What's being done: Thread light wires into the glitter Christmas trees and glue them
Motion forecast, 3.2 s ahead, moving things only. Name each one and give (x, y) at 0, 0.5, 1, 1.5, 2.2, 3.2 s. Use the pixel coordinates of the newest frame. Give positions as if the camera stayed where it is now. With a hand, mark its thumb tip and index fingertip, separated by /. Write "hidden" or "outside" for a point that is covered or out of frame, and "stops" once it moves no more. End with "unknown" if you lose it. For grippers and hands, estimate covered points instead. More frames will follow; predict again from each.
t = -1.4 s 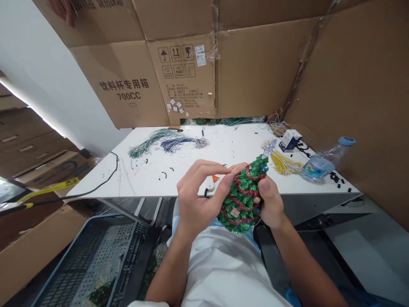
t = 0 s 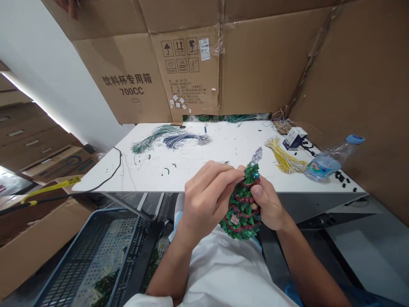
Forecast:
green glitter Christmas tree: (243, 205) (247, 199) (261, 181) (268, 171) (265, 174) (252, 194)
left hand: (238, 179)/(249, 180) (236, 170)/(244, 167) (241, 171)/(238, 176) (252, 185)/(243, 172) (240, 174)/(236, 188) (251, 209)/(240, 209)
right hand: (252, 187)/(231, 180) (262, 167)/(239, 174) unknown

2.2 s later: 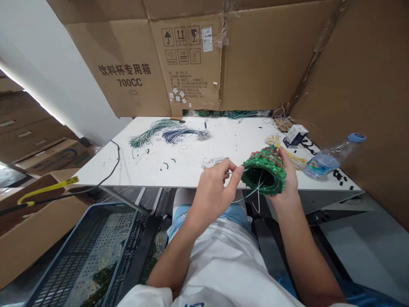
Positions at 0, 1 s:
green glitter Christmas tree: (265, 170) (255, 189)
left hand: (242, 169)/(238, 183) (252, 204)/(240, 204)
right hand: (279, 147)/(268, 151) (289, 164)/(269, 158)

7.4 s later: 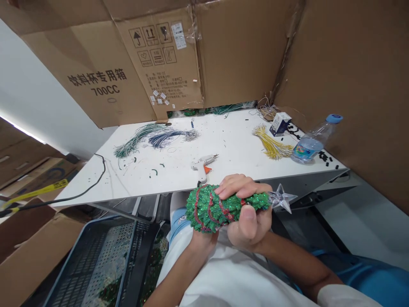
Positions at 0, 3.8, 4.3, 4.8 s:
green glitter Christmas tree: (220, 207) (268, 169) stops
thin white and green light wires: hidden (249, 191) (242, 184) (242, 194)
right hand: (243, 206)/(239, 198) (262, 147)/(252, 147) unknown

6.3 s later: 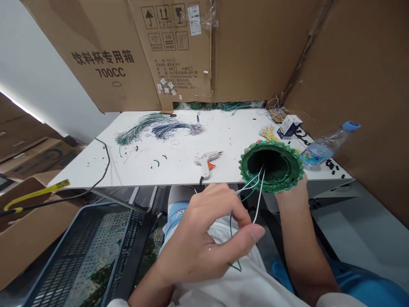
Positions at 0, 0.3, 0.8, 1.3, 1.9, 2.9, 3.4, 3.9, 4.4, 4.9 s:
green glitter Christmas tree: (271, 166) (268, 166) (269, 168) (272, 167) (277, 168) (276, 178) (267, 174) (275, 172) (274, 173) (271, 173)
thin white and green light wires: (253, 193) (253, 190) (253, 191) (243, 183) (240, 188) (221, 196) (223, 193) (261, 191) (258, 190) (253, 190)
left hand: (259, 225)/(248, 237) (252, 217)/(241, 231) (241, 222)/(252, 207) (244, 196)/(247, 206) (245, 193)/(232, 220) (231, 199)/(222, 209) (234, 192)/(215, 215) (251, 205)/(256, 213) (249, 200)/(244, 214) (243, 197)/(246, 200)
right hand: (282, 144)/(276, 141) (278, 144)/(272, 141) (286, 142)/(278, 139) (306, 138)/(306, 137) (328, 144)/(319, 132) (291, 179)/(314, 174) (307, 157)/(313, 151) (299, 148)/(293, 145) (301, 147)/(298, 143) (295, 147)/(291, 145)

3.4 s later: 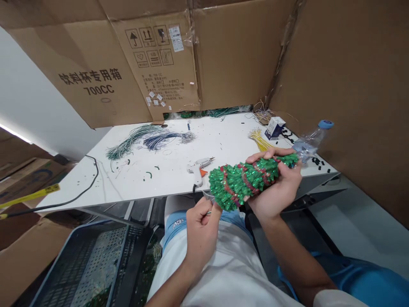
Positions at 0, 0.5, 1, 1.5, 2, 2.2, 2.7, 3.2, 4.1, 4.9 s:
green glitter Christmas tree: (246, 181) (260, 176) (258, 177) (256, 178) (254, 179) (253, 179) (252, 177) (250, 181) (249, 186) (246, 187)
thin white and green light wires: (209, 203) (242, 198) (239, 197) (236, 197) (240, 200) (239, 201) (235, 197) (245, 200) hidden hidden
left hand: (220, 201)/(203, 225) (232, 213)/(239, 220) (231, 208)/(227, 222) (227, 205)/(230, 208) (236, 205)/(235, 213) (235, 207)/(233, 216) (225, 201)/(226, 208) (243, 221)/(229, 242) (219, 214)/(218, 230) (220, 218)/(217, 234)
right hand: (278, 163)/(282, 157) (278, 152)/(273, 149) (280, 151)/(276, 147) (274, 151)/(271, 149) (272, 152)/(268, 150) (272, 152)/(268, 149) (272, 150)/(270, 149) (254, 155)/(252, 154) (287, 174)/(291, 169) (283, 172)/(290, 167)

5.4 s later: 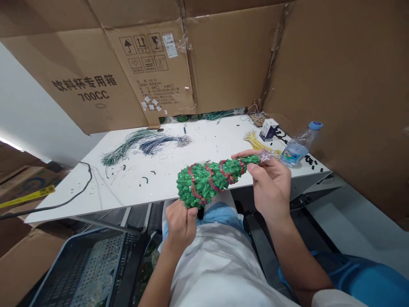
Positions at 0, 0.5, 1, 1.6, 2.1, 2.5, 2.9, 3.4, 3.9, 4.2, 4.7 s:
green glitter Christmas tree: (211, 180) (208, 181) (208, 181) (230, 181) (249, 179) (249, 179) (248, 178) (247, 178) (241, 178) (238, 182) (233, 196)
thin white and green light wires: hidden hidden hidden (217, 204) (229, 207) (227, 203) (226, 205) (222, 203) (219, 203) (212, 210) hidden
left hand: (194, 209)/(194, 221) (190, 210)/(193, 219) (191, 211)/(192, 221) (230, 221)/(214, 232) (213, 204)/(194, 233) (212, 199)/(197, 222) (215, 205)/(199, 224) (215, 200)/(213, 198) (205, 203)/(197, 228) (195, 208)/(205, 231) (205, 204)/(212, 221)
right hand: (245, 164)/(242, 158) (240, 166)/(238, 158) (240, 166)/(238, 158) (252, 150)/(239, 150) (259, 151)/(247, 151) unknown

